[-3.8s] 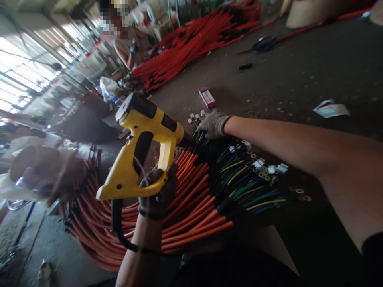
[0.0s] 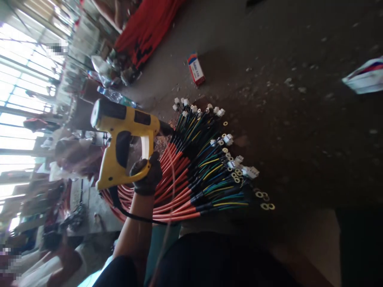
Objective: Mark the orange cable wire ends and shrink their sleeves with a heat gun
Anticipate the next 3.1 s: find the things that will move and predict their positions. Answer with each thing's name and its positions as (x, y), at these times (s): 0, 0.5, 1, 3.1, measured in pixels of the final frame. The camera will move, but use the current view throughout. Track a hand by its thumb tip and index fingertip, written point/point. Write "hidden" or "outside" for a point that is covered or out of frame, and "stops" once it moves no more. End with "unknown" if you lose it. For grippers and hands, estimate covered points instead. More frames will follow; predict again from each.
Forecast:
yellow heat gun: (124, 137) (121, 156) (109, 169) (232, 187)
bundle of orange cables: (172, 182) (172, 182) (187, 175) (176, 178)
left hand: (148, 156)/(149, 161) (145, 167)/(141, 174) (132, 184)/(136, 186) (172, 156)/(172, 152)

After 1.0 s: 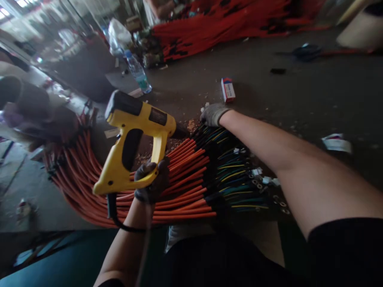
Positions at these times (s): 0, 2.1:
yellow heat gun: (135, 136) (271, 187)
bundle of orange cables: (180, 177) (168, 177)
left hand: (157, 163)/(158, 168) (186, 151)/(185, 148)
right hand: (203, 122)/(201, 122) (256, 207)/(261, 198)

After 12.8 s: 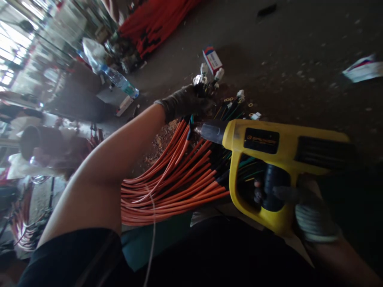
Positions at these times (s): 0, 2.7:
yellow heat gun: (275, 159) (338, 179)
left hand: (206, 105)/(209, 103) (191, 154)/(190, 153)
right hand: (269, 186)/(267, 171) (333, 213)/(319, 188)

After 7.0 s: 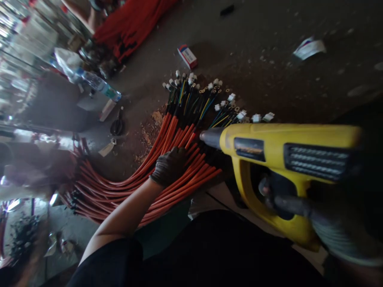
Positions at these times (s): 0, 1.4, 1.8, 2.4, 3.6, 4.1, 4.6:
yellow heat gun: (281, 163) hidden (293, 162) (313, 173) hidden (295, 188) (316, 160)
bundle of orange cables: (171, 167) (174, 166) (171, 165) (170, 168) (180, 169) (175, 166) (171, 164)
left hand: (184, 159)/(181, 155) (188, 144)/(186, 142) (186, 163)/(185, 160) (187, 176)/(187, 168) (214, 125)/(224, 122) unknown

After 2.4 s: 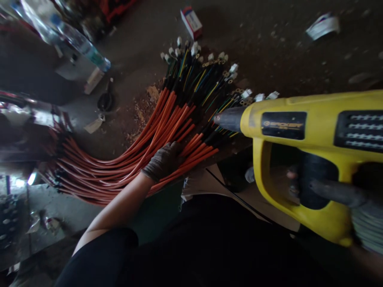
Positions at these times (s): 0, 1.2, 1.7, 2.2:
yellow heat gun: (311, 147) hidden (289, 164) (317, 134)
bundle of orange cables: (165, 147) (176, 147) (170, 145) (165, 143)
left hand: (182, 156)/(182, 148) (216, 100)/(226, 98) unknown

